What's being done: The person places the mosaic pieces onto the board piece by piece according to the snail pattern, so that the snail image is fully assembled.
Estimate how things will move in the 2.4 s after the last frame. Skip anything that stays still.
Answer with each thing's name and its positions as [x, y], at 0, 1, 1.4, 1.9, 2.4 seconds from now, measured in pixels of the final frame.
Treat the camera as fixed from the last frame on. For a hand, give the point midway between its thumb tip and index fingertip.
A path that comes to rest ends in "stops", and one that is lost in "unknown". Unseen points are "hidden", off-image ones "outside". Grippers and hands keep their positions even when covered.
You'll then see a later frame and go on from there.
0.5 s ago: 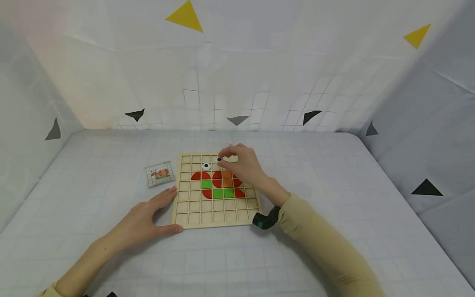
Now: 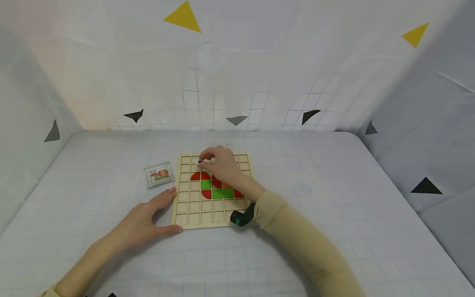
right hand: [203, 162] [200, 165] [224, 165] [269, 170] unknown

